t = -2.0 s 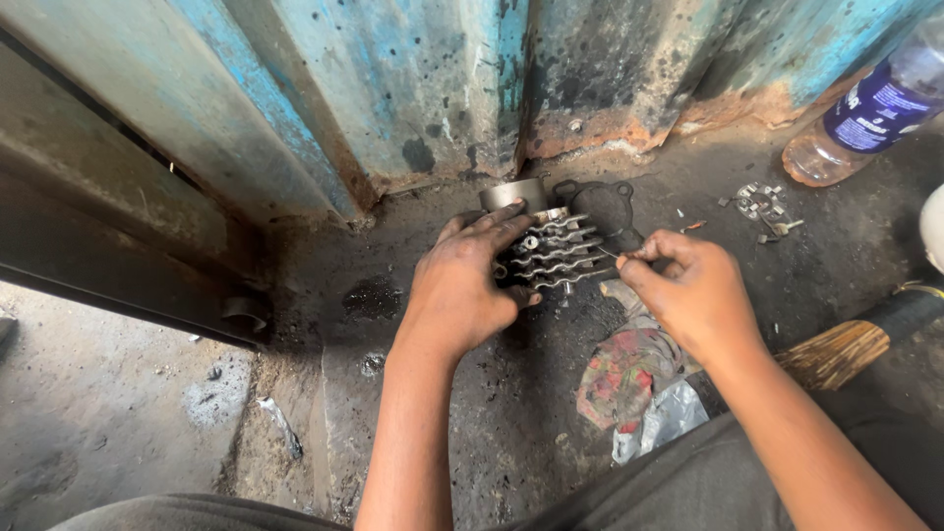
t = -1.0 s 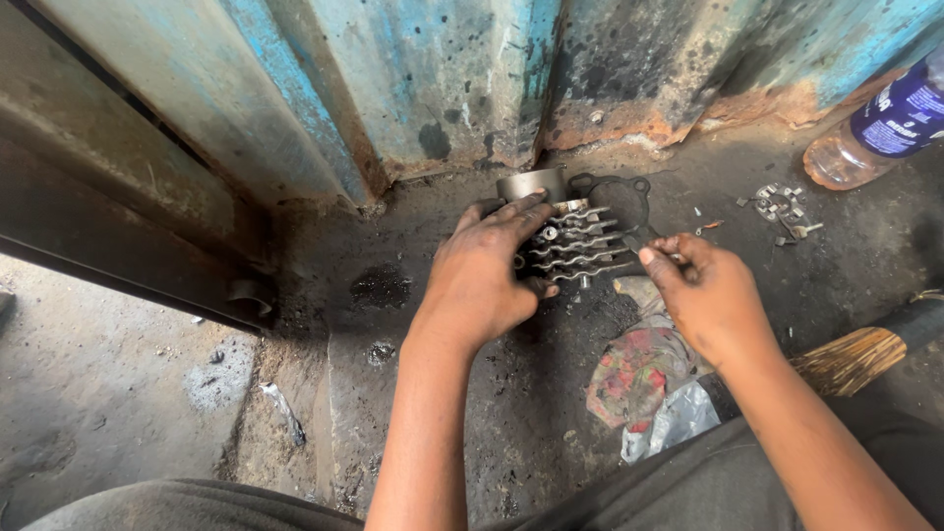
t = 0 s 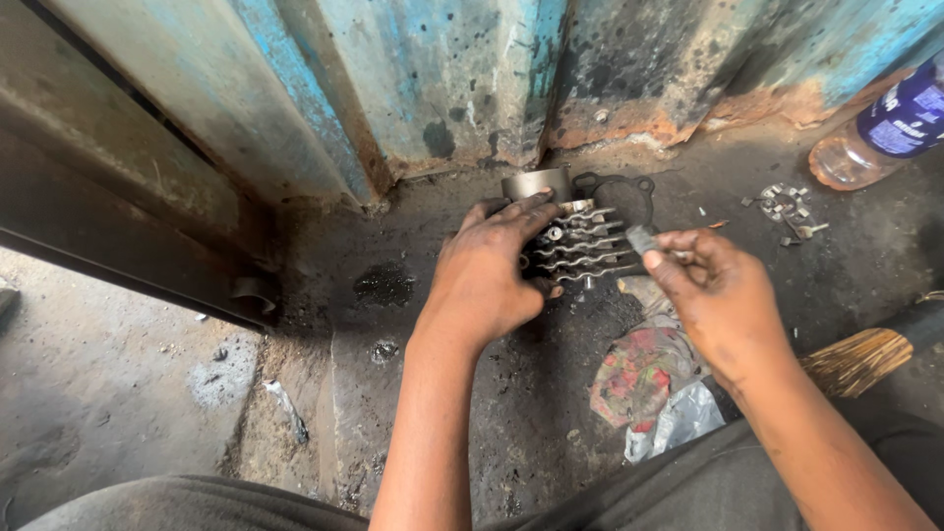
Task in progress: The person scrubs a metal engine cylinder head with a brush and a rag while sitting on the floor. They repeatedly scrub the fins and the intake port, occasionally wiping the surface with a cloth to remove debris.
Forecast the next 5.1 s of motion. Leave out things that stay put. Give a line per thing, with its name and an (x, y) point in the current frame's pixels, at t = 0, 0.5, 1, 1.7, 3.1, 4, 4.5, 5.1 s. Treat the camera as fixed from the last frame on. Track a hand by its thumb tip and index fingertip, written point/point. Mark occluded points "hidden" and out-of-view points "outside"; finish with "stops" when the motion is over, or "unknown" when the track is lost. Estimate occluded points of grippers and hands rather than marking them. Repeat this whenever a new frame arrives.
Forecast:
flat metal scraper blade: (646, 243) (643, 246) (652, 252) (694, 225) (667, 259) (597, 285) (569, 283) (598, 291)
left hand: (544, 292)/(550, 203) (549, 294)/(547, 206) (553, 295)/(550, 206) (546, 292)/(560, 197) (547, 276)/(535, 184) (534, 316)/(544, 192) (536, 306)/(545, 198) (529, 304)/(544, 197)
right hand: (653, 262)/(659, 251) (643, 256)/(655, 255) (643, 258)/(665, 254) (688, 237)/(696, 231) (653, 280)/(662, 238) (591, 302)/(596, 278) (573, 301)/(586, 291) (586, 302)/(604, 289)

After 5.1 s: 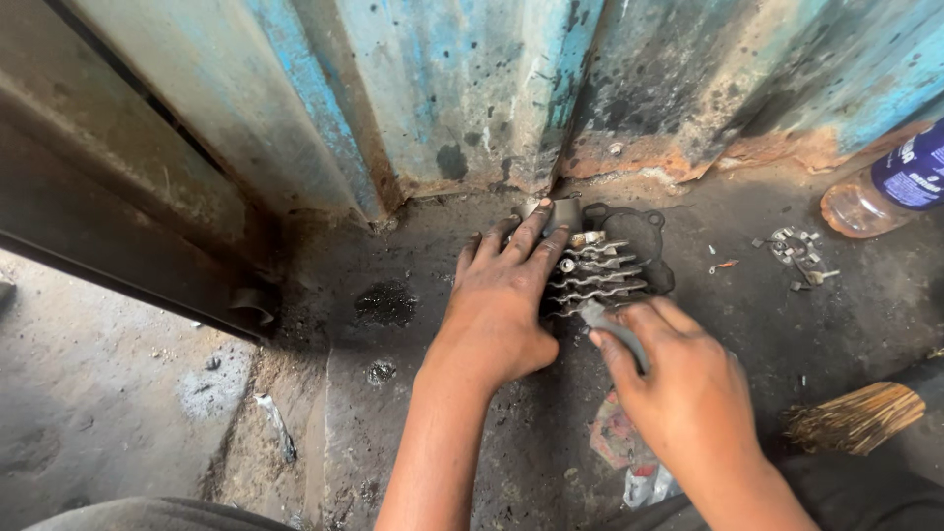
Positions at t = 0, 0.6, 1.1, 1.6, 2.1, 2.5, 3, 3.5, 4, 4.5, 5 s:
flat metal scraper blade: (611, 327) (632, 297) (587, 305) (612, 318) (633, 311) (650, 309) (640, 306) (658, 291) (636, 291) (630, 281) (653, 280)
left hand: (538, 336)/(559, 228) (534, 342)/(567, 224) (536, 342)/(579, 243) stops
right hand: (598, 339)/(616, 326) (616, 299)/(638, 288) (589, 328)/(601, 308) (602, 326)/(620, 320) (614, 321)/(637, 315) (626, 310)/(648, 300) (621, 308)/(650, 275) (639, 293)/(658, 278) (633, 296)/(651, 292) (632, 293)/(642, 276) (642, 286)/(656, 278)

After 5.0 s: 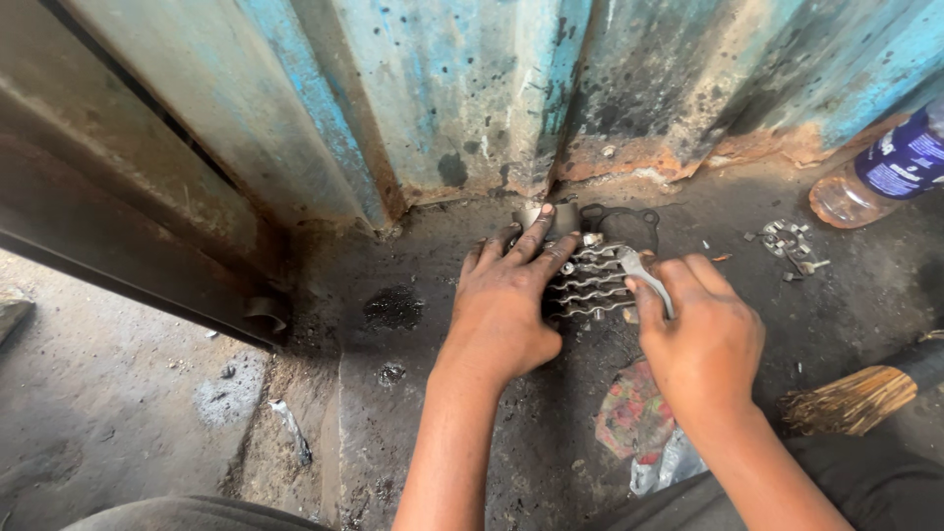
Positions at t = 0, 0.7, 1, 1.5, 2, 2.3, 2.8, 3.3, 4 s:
flat metal scraper blade: (643, 276) (632, 274) (682, 261) (598, 286) (707, 278) (691, 274) (670, 286) (662, 285) (640, 306)
left hand: (539, 331)/(572, 238) (540, 328)/(573, 233) (540, 328)/(571, 233) (542, 326)/(571, 232) (539, 330)/(570, 234) (540, 332)/(569, 236) (536, 326)/(572, 240) (542, 307)/(559, 228) (503, 328)/(538, 245)
right hand: (633, 282)/(646, 274) (640, 283)/(654, 273) (659, 274)/(681, 259) (603, 304)/(611, 296) (710, 282)/(717, 265) (704, 281)/(705, 260) (691, 291)/(684, 274) (691, 296)/(676, 269) (659, 308)/(651, 290)

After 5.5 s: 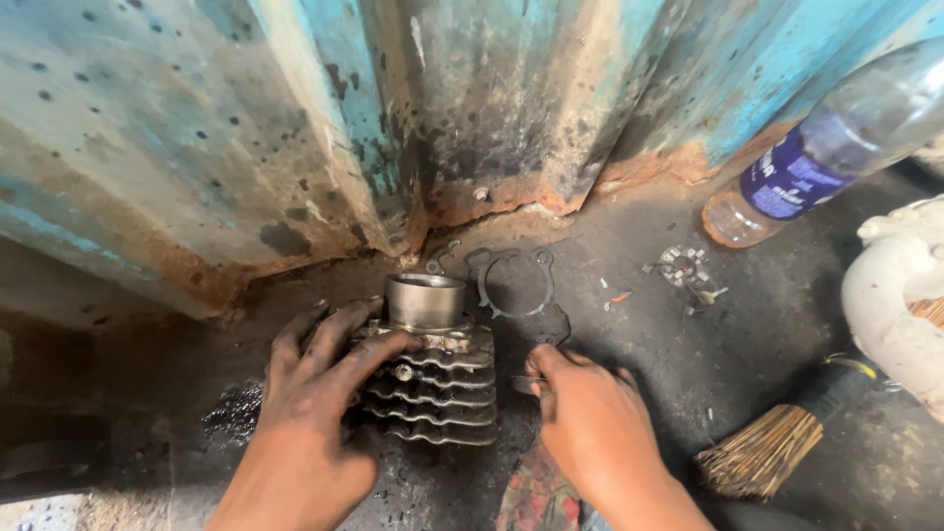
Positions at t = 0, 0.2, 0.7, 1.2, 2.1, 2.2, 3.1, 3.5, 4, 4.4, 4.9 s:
finned metal engine cylinder: (428, 366) (440, 362) (443, 375) (436, 361) (427, 359) (429, 356) (401, 327) (414, 311) (401, 326) (404, 334) (391, 394)
flat metal scraper blade: (527, 385) (526, 385) (534, 402) (546, 371) (531, 358) (541, 346) (558, 377) (547, 380) (559, 356) (570, 335) (506, 419)
left hand: (356, 444)/(400, 339) (371, 441)/(412, 331) (390, 432)/(425, 340) (376, 420)/(415, 322) (365, 423)/(410, 323) (369, 426)/(393, 302) (391, 368)/(322, 273) (396, 354)/(301, 252) (406, 388)/(268, 248) (395, 402)/(314, 296) (346, 483)/(336, 380)
right hand: (553, 395)/(534, 364) (545, 390)/(529, 367) (552, 412)/(533, 385) (562, 376)/(561, 356) (534, 366)/(540, 359) (546, 361)/(550, 352) (546, 396)/(557, 361) (539, 404)/(541, 364) (551, 378)/(555, 341) (560, 352)/(572, 320) (506, 433)/(507, 400)

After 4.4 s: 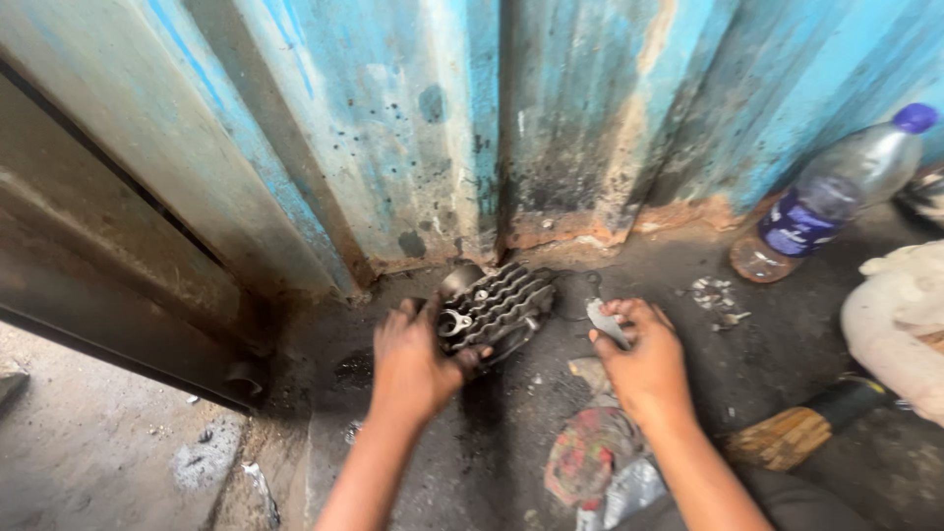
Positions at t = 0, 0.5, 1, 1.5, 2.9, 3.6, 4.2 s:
finned metal engine cylinder: (493, 311) (475, 363) (511, 357) (520, 353) (513, 328) (515, 340) (514, 328)
flat metal scraper blade: (606, 323) (558, 383) (586, 389) (585, 374) (586, 335) (578, 350) (599, 307)
left hand: (484, 357)/(438, 282) (441, 419)/(438, 349) (471, 423)/(475, 345) (481, 423)/(477, 361) (473, 392)/(465, 315) (478, 407)/(475, 333) (476, 395)/(470, 318)
right hand: (598, 334)/(608, 313) (558, 391)/(559, 371) (586, 398)/(589, 377) (589, 389)/(593, 372) (586, 348)/(600, 343) (586, 365)/(590, 345) (605, 322)/(605, 314)

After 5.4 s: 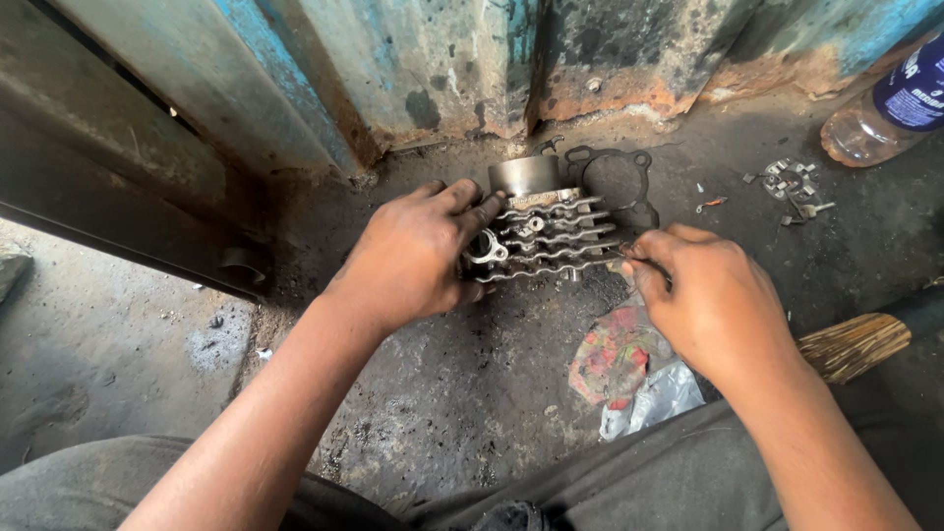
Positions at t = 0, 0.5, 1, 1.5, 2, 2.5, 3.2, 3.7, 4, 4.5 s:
finned metal engine cylinder: (540, 224) (539, 211) (538, 213) (535, 204) (535, 204) (536, 203) (534, 204) (531, 212) stops
flat metal scraper blade: (625, 252) (639, 226) (636, 241) (726, 219) (683, 236) hidden hidden hidden hidden hidden
dirty grey and red rag: (618, 351) (618, 351) (618, 351) (618, 351) (618, 351) (618, 351) (595, 364) (591, 394) (581, 402) (583, 421)
left hand: (467, 289)/(493, 197) (467, 271)/(488, 182) (475, 277)/(489, 184) (466, 265)/(486, 171) (482, 267)/(486, 171) (465, 263)/(485, 172) (475, 268)/(483, 176) (481, 272)/(482, 176) (483, 271)/(481, 177) (479, 279)/(482, 176)
right hand: (639, 270)/(640, 247) (649, 249)/(657, 236) (642, 253)/(647, 236) (697, 210)/(702, 196) (663, 258)/(692, 229) (739, 306)/(744, 294) (653, 337)/(664, 331) (646, 327)/(644, 328) (649, 321)/(648, 320) (658, 312)/(661, 302)

